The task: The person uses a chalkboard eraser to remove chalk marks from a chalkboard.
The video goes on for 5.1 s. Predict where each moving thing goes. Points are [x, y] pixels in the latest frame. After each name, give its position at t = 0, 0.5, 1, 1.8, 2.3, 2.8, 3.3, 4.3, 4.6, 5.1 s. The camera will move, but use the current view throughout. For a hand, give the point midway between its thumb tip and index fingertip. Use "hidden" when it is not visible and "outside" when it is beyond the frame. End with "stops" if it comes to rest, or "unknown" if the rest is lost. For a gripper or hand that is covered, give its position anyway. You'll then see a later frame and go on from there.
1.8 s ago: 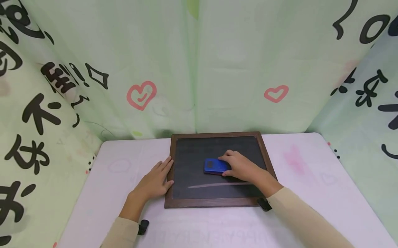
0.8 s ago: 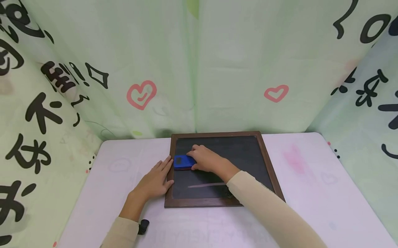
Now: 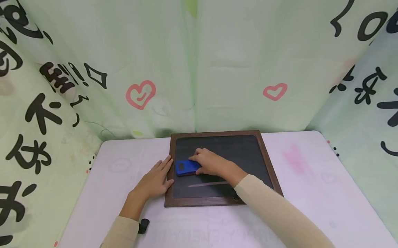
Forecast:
blue chalkboard eraser: [188, 167] [205, 167] [230, 166] [249, 165] [251, 171] [253, 181] [250, 183] [211, 183] [197, 183] [185, 183]
right hand: [197, 165] [213, 165] [239, 164] [257, 164] [259, 170] [261, 180] [258, 182] [219, 180] [206, 181] [194, 182]

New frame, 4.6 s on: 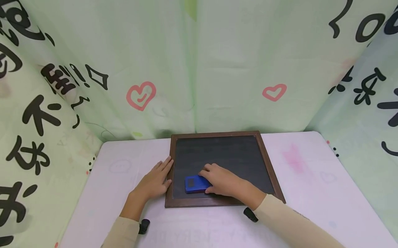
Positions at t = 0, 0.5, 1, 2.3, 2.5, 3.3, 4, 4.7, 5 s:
blue chalkboard eraser: [198, 184] [185, 184] [192, 183] [252, 179] [253, 179] [224, 176] [187, 173] [188, 186] [197, 188]
right hand: [207, 182] [195, 183] [202, 181] [260, 179] [261, 179] [233, 175] [196, 171] [198, 183] [207, 185]

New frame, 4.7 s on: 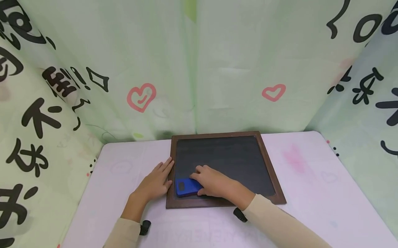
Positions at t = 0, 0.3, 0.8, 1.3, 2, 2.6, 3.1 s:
blue chalkboard eraser: [188, 187] [198, 189] [226, 181] [249, 171] [253, 157] [281, 138] [294, 148]
right hand: [199, 184] [207, 186] [234, 179] [256, 170] [262, 158] [288, 141] [302, 151]

